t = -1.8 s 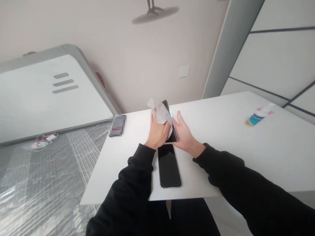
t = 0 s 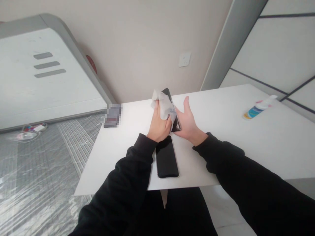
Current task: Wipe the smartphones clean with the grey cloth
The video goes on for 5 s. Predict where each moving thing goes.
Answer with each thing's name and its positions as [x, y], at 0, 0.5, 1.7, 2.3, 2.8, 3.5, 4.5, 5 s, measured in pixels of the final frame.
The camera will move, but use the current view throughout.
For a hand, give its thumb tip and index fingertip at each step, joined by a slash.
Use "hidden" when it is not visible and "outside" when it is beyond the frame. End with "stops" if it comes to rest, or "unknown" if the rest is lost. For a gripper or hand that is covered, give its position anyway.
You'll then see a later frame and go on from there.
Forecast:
white-backed smartphone: [170, 111] [171, 115] [163, 126] [160, 124] [162, 115] [176, 101] [172, 107] [173, 108]
grey cloth: [164, 105] [166, 106] [151, 103] [145, 104] [147, 107] [168, 122] [154, 111] [154, 112]
left hand: [172, 114]/[169, 96] [174, 117]/[169, 101] [158, 105]/[159, 106] [145, 101]/[146, 113] [148, 102]/[152, 107] [173, 119]/[174, 118] [157, 106]/[158, 108] [158, 108]/[156, 107]
right hand: [184, 94]/[157, 99] [180, 96]/[154, 107] [158, 115]/[149, 113] [157, 133]/[149, 123] [159, 116]/[162, 119] [180, 101]/[174, 104] [170, 107]/[170, 103] [171, 107]/[172, 102]

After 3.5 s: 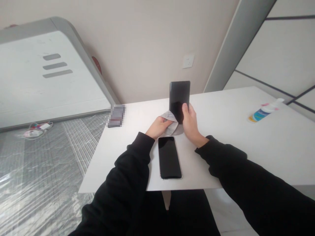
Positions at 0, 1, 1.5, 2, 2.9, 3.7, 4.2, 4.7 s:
white-backed smartphone: [180, 102] [175, 108] [177, 109] [182, 107] [180, 106] [177, 112] [188, 107] [187, 112]
grey cloth: [171, 123] [157, 112] [158, 113] [161, 115] [162, 118] [162, 113] [157, 111] [152, 111]
left hand: [177, 120]/[178, 120] [160, 107]/[161, 109] [162, 109]/[159, 108] [168, 118]/[167, 111] [168, 114]/[166, 111] [162, 104]/[167, 108] [140, 99]/[159, 101] [139, 101]/[152, 99]
right hand: [184, 103]/[178, 105] [174, 108]/[174, 104] [175, 108]/[175, 103] [185, 101]/[183, 100] [181, 103]/[180, 100] [177, 104]/[177, 106] [192, 97]/[184, 104] [196, 96]/[176, 103]

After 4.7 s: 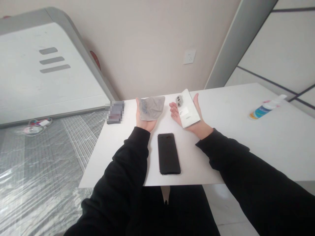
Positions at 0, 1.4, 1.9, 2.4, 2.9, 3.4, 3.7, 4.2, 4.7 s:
white-backed smartphone: [188, 109] hidden [170, 128] [164, 124] [165, 122] [171, 116] [175, 113] [170, 108] [168, 111]
grey cloth: [152, 108] [168, 101] [157, 105] [143, 103] [143, 104] [144, 105] [148, 107] [154, 113] [152, 109]
left hand: [139, 97]/[152, 95] [184, 116]/[179, 95] [163, 103]/[164, 106] [143, 98]/[150, 107] [127, 96]/[144, 90] [128, 97]/[144, 94] [131, 97]/[146, 95] [149, 100]/[164, 97] [143, 98]/[160, 91]

